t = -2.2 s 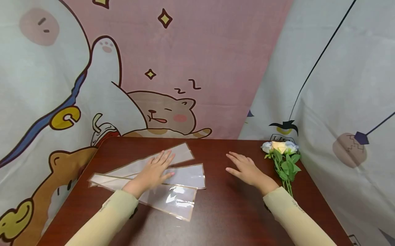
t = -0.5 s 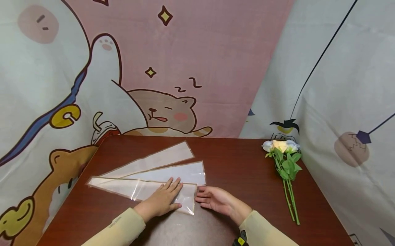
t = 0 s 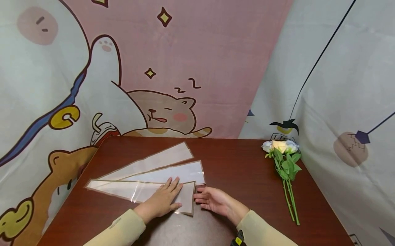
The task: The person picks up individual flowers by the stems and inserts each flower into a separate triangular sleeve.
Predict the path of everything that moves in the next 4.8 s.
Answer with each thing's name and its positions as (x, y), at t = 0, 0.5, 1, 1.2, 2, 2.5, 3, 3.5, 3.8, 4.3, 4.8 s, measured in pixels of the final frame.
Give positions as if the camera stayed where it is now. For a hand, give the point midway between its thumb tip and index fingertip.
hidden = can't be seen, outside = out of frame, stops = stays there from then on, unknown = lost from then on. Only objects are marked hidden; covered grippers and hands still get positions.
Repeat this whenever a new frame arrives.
left hand: (184, 195) (190, 194) (192, 192) (193, 191) (193, 188) (192, 188) (192, 187) (190, 184) (191, 185) (189, 184) (188, 184)
right hand: (201, 193) (199, 193) (199, 188) (199, 188) (194, 188) (197, 188) (197, 189) (200, 191) (201, 191) (219, 182) (275, 183)

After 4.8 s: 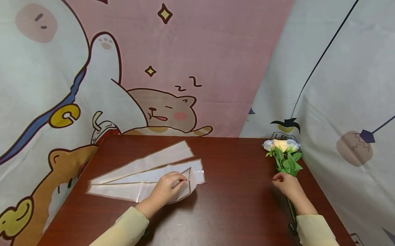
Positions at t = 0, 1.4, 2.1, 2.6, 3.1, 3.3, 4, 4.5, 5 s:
peach rose with green stem: (288, 169) (287, 170) (284, 165) (279, 145) (282, 150) (278, 155) (251, 164) (238, 167) (234, 167)
right hand: (276, 182) (294, 191) (293, 181) (279, 163) (265, 160) (259, 161) (232, 170) (219, 174) (214, 173)

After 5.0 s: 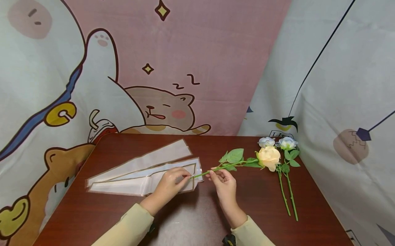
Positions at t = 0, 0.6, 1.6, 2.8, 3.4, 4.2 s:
clear triangular flower sleeve with gold trim: (145, 186) (148, 187) (149, 188) (150, 184) (150, 188) (152, 182)
peach rose with green stem: (232, 165) (221, 170) (212, 171) (206, 171) (206, 172) (201, 175)

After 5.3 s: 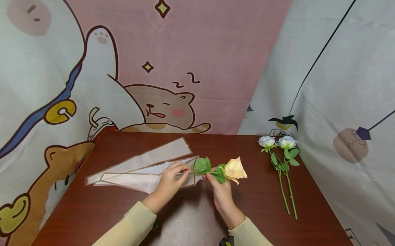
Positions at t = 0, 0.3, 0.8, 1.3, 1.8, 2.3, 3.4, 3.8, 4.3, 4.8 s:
peach rose with green stem: (201, 172) (199, 174) (201, 172) (199, 173) (199, 172) (198, 173) (195, 177) (195, 177) (195, 177) (190, 178)
right hand: (211, 173) (207, 175) (210, 172) (212, 170) (218, 167) (218, 167) (218, 168) (218, 168) (217, 168) (209, 172)

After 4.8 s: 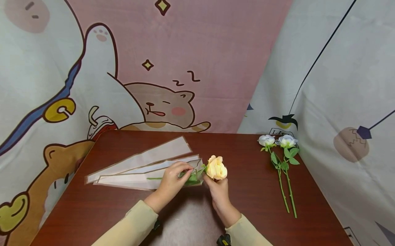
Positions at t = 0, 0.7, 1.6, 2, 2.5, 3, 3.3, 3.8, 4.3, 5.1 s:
clear triangular flower sleeve with gold trim: (151, 180) (149, 179) (149, 178) (148, 178) (149, 178) (150, 177) (150, 177) (150, 177) (152, 177) (161, 175)
peach rose with green stem: (190, 177) (187, 176) (176, 174) (175, 174) (175, 173) (161, 177) (161, 177) (161, 177) (162, 177) (171, 174)
left hand: (195, 171) (190, 168) (192, 168) (191, 168) (193, 168) (195, 168) (194, 168) (194, 168) (197, 170) (173, 160)
right hand: (209, 171) (217, 171) (205, 179) (208, 181) (206, 181) (200, 182) (201, 182) (204, 182) (203, 181) (210, 177)

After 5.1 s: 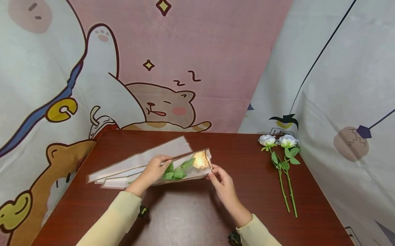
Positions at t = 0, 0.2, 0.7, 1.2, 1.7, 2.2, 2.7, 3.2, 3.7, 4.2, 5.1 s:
clear triangular flower sleeve with gold trim: (162, 174) (162, 180) (174, 176) (191, 157) (205, 164) (211, 171) (218, 180) (221, 180) (224, 179) (224, 178) (227, 178)
peach rose with green stem: (172, 174) (174, 176) (186, 169) (197, 147) (205, 145) (211, 152) (216, 160) (219, 162) (223, 160) stops
left hand: (174, 159) (175, 164) (182, 163) (189, 147) (197, 148) (203, 152) (211, 165) (215, 169) (219, 168) (217, 167) (210, 164)
right hand: (210, 176) (214, 172) (225, 156) (210, 154) (214, 155) (220, 159) (225, 165) (230, 167) (234, 167) (233, 166) (236, 165)

